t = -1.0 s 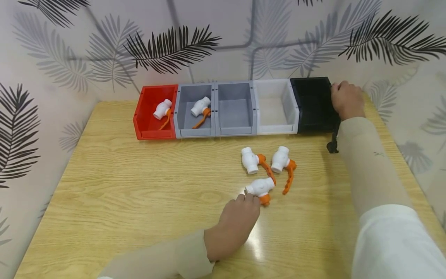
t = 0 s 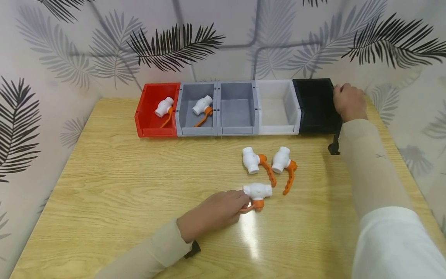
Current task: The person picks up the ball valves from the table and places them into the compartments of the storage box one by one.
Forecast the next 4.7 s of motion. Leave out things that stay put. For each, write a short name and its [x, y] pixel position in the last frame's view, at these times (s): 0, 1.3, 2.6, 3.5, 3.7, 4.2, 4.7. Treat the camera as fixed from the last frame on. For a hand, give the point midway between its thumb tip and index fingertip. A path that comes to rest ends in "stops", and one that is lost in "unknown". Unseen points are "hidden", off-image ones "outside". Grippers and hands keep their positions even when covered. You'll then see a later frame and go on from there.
white ball valve with orange handle: [258, 193] [257, 192] [264, 164] [251, 136] [246, 128] [241, 117] [239, 110]
left hand: [244, 203] [246, 203] [247, 182] [238, 157] [237, 150] [235, 137] [236, 129]

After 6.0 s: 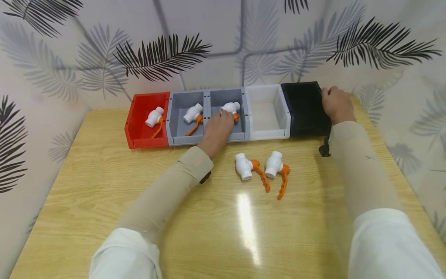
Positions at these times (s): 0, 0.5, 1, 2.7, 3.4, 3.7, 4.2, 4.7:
left hand: [228, 124] [228, 124] [231, 125] [230, 125] [164, 99] [133, 100] [129, 104] [131, 100]

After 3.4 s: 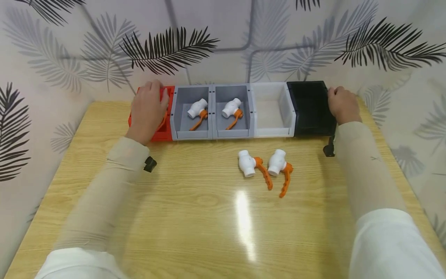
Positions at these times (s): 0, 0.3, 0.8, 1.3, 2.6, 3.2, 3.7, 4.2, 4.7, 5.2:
left hand: [170, 93] [138, 93] [134, 97] stops
right hand: [327, 95] [327, 95] [327, 95] [328, 95] [327, 95] [330, 92] [313, 124] [303, 169] [288, 183] [286, 180]

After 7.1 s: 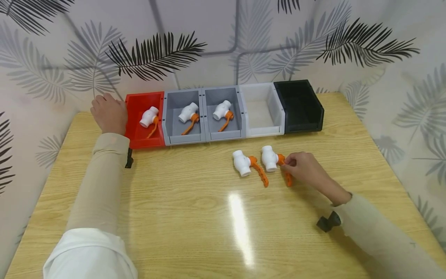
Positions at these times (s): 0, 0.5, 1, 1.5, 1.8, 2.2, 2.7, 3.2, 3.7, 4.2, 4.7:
white ball valve with orange handle: [272, 159] [272, 149] [272, 129] [266, 107] [263, 101] [257, 99] [255, 106] stops
right hand: [280, 165] [281, 157] [279, 140] [271, 121] [268, 115] [261, 113] [258, 118] stops

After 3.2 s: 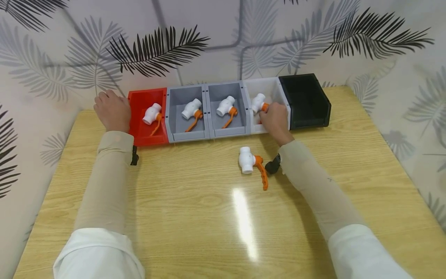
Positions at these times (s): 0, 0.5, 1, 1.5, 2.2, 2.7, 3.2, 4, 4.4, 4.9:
white ball valve with orange handle: [249, 160] [249, 160] [249, 160] [249, 160] [249, 160] [249, 160] [248, 160] [249, 160] [249, 160] [256, 154]
right hand: [261, 116] [261, 117] [261, 117] [261, 116] [265, 127] [266, 155] [260, 166] [259, 167] [259, 167] [265, 162]

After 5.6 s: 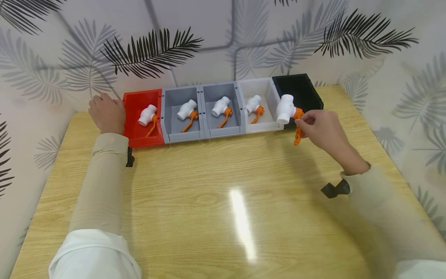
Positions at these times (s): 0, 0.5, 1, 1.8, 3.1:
white ball valve with orange handle: [288, 111] [298, 91] [296, 91] [291, 99] [290, 100]
right hand: [292, 125] [300, 108] [298, 107] [292, 112] [290, 113]

